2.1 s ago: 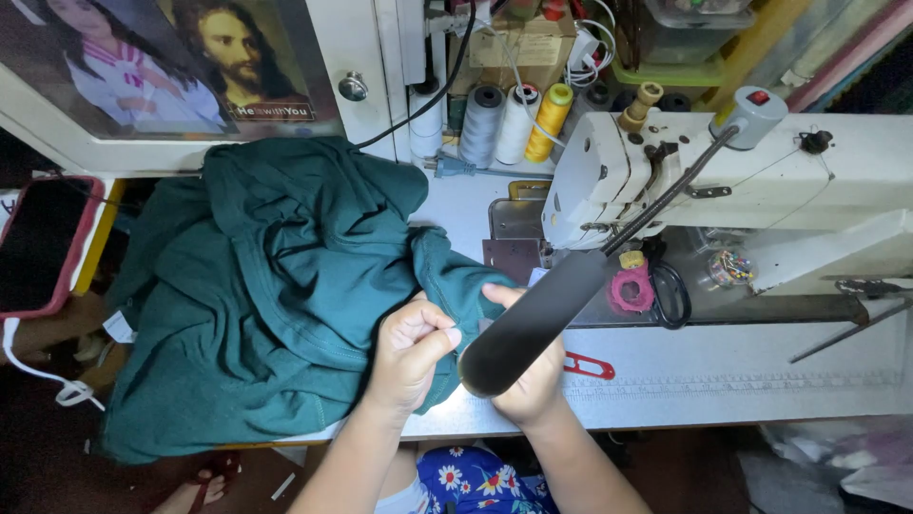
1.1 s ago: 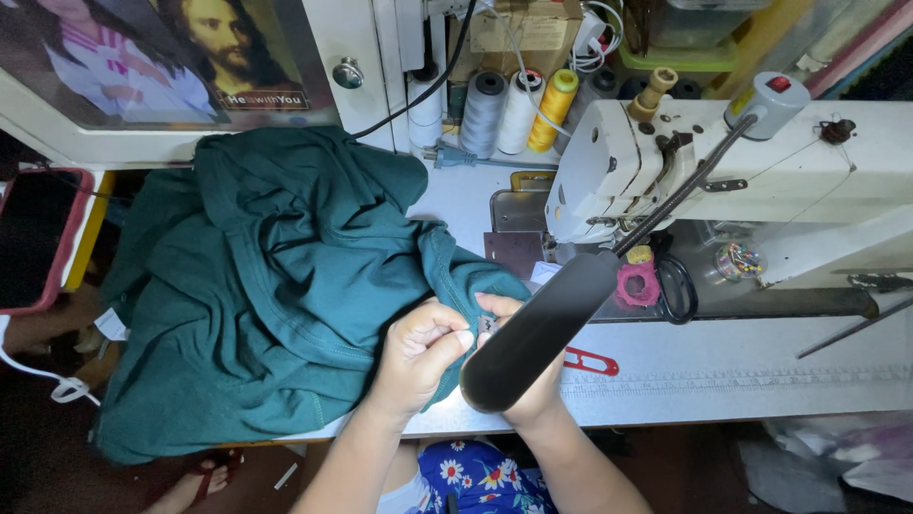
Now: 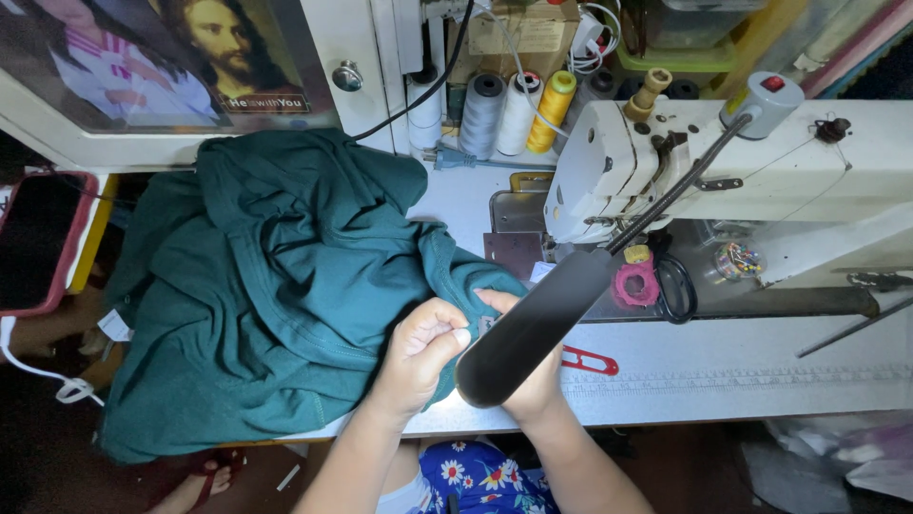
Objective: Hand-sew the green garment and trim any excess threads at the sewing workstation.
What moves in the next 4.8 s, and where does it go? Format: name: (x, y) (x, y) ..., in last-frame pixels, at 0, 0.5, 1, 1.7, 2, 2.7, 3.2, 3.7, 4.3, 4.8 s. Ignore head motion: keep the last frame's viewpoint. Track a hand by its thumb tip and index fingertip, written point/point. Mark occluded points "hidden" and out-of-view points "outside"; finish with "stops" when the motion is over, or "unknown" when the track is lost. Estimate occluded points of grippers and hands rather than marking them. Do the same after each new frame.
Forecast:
right hand: (489, 318)/(480, 311) (512, 316)/(487, 318) (478, 340)/(489, 309) (485, 325)/(488, 334) (493, 318)/(489, 348) (511, 310)/(484, 323) (505, 339)/(495, 317) (482, 334)/(486, 309) (479, 333)/(488, 307) (499, 323)/(485, 336)

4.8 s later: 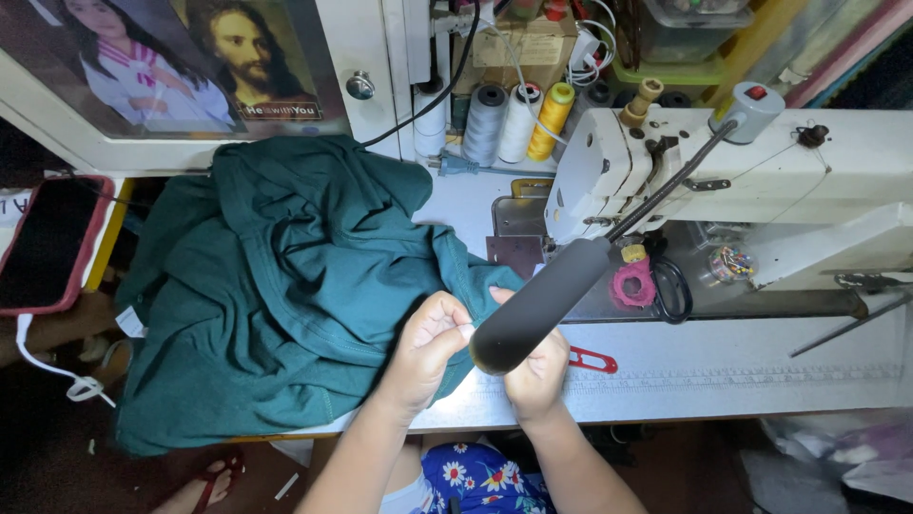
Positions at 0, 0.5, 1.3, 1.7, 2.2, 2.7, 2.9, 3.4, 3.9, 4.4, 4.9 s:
green garment: (300, 293) (300, 293) (303, 288) (295, 278) (294, 271) stops
small metal razor blade: hidden hidden hidden (506, 323) (485, 324) (485, 333) (492, 346) (487, 337) (480, 343) (488, 360) (479, 328)
left hand: (471, 327)/(465, 323) (471, 327)/(465, 323) (439, 296)/(438, 291) (435, 294)/(433, 284) (453, 324)/(451, 320) (453, 330)/(441, 329) (459, 332)/(449, 335) (442, 334)/(442, 337) (446, 339)/(445, 326) (445, 340)/(448, 350) (443, 336)/(441, 341)
right hand: (499, 322)/(486, 335) (479, 324)/(479, 326) (509, 306)/(486, 325) (504, 330)/(501, 340) (478, 329)/(487, 350) (484, 335)/(494, 361) (493, 351)/(500, 369) (487, 344)/(494, 366) (481, 347)/(477, 363) (487, 365)/(472, 371) (479, 332)/(484, 350)

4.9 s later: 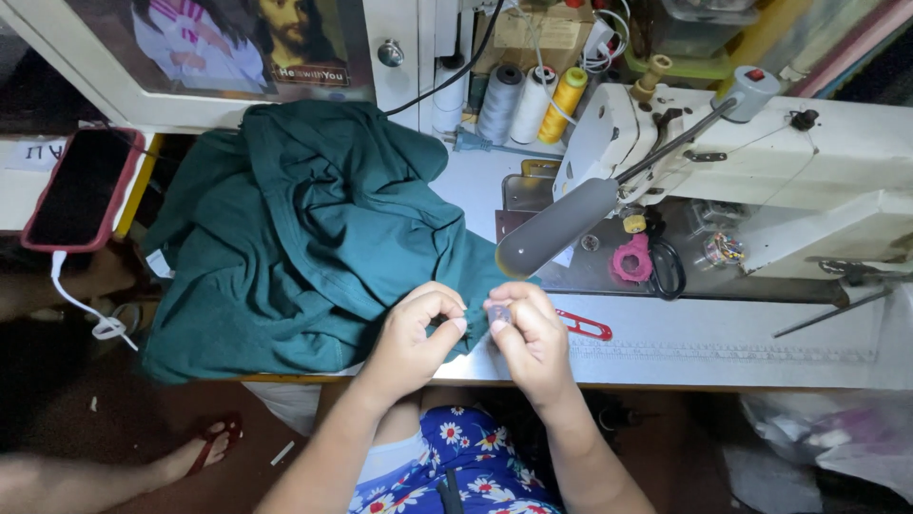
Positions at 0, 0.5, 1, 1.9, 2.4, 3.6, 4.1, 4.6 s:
small metal razor blade: (498, 314) (492, 331) (489, 328) (475, 326) (475, 328) (495, 308) (513, 306) (508, 310)
left hand: (462, 320)/(460, 325) (465, 323)/(463, 328) (465, 329)/(462, 331) (465, 331)/(463, 334) (464, 332)/(461, 336) (478, 319)/(477, 320) (466, 315)/(466, 314) (470, 315)/(467, 310)
right hand: (498, 318)/(501, 336) (490, 328)/(487, 346) (488, 329)/(494, 348) (481, 327)/(483, 343) (481, 329)/(484, 346) (495, 315)/(498, 329) (510, 308)/(497, 311) (505, 314)/(510, 336)

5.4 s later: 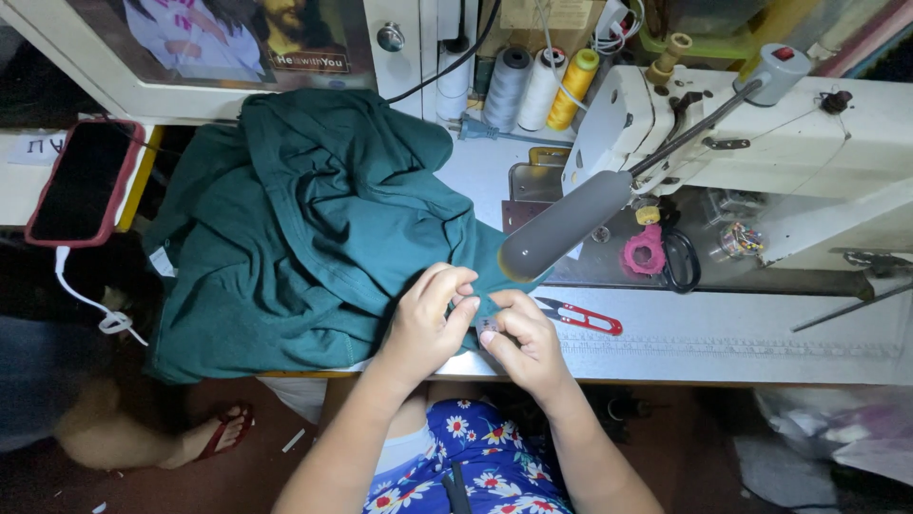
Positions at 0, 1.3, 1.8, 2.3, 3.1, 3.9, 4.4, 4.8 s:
left hand: (476, 296)/(476, 279) (465, 334)/(461, 310) (462, 325)/(464, 300) (465, 318)/(466, 297) (463, 333)/(470, 294) (461, 326)/(470, 285) (466, 331)/(477, 285) (469, 329)/(479, 290)
right hand: (483, 332)/(492, 345) (494, 332)/(496, 345) (496, 350)/(494, 357) (499, 326)/(500, 341) (493, 332)/(502, 352) (489, 322)/(491, 337) (495, 317)/(494, 331) (489, 323)/(487, 335)

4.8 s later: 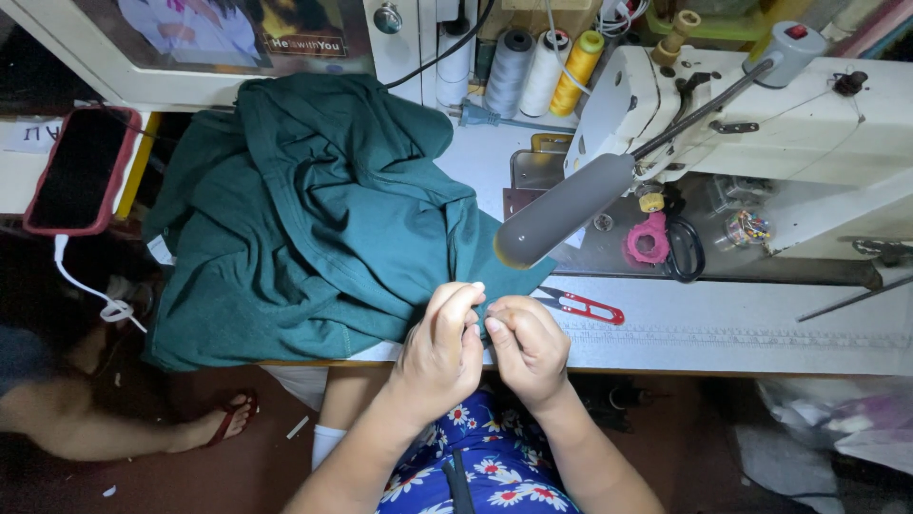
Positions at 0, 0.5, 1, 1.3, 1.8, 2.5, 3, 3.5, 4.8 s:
green garment: (322, 227) (324, 228) (325, 227) (324, 227) (323, 227) (321, 225) (327, 223) (327, 231) (299, 229)
small metal razor blade: (495, 316) (506, 310) (510, 314) (514, 319) (507, 319) (551, 309) hidden hidden (527, 334)
left hand: (471, 320)/(482, 280) (470, 326)/(462, 282) (469, 326)/(451, 282) (466, 324)/(451, 283) (467, 323)/(458, 298) (437, 323)/(430, 308) (467, 289)/(479, 255) (427, 253)/(410, 190) (414, 283)/(405, 234)
right hand: (492, 314)/(489, 326) (503, 311)/(504, 331) (506, 312)/(504, 327) (508, 317)/(504, 328) (500, 316)/(498, 327) (554, 312)/(553, 322) (557, 306)/(554, 289) (528, 296)/(519, 278) (555, 337)/(528, 320)

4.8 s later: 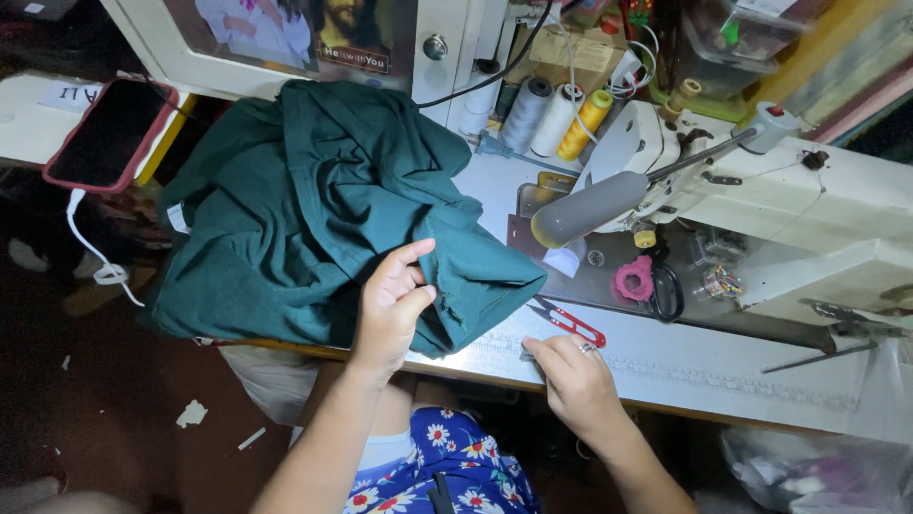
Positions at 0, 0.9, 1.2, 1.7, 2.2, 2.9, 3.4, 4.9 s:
green garment: (340, 221) (300, 206) (301, 203) (329, 198) (341, 199) (347, 191) (347, 196) (350, 199)
small metal razor blade: (526, 353) (459, 247) (443, 242) (517, 258) hidden hidden hidden (528, 250)
left hand: (435, 287)/(433, 242) (394, 282)/(399, 279) (401, 285)/(404, 283) (468, 267)/(463, 267) (489, 234)/(481, 235) (495, 220)/(503, 196) (472, 234)/(475, 233) (491, 250)/(498, 250)
right hand: (552, 359)/(530, 339) (450, 249)/(444, 247) (448, 250)/(444, 248) (509, 265)/(508, 270) (517, 232)/(507, 225) (527, 237)/(518, 221) (536, 252)/(525, 246) (523, 259)/(525, 257)

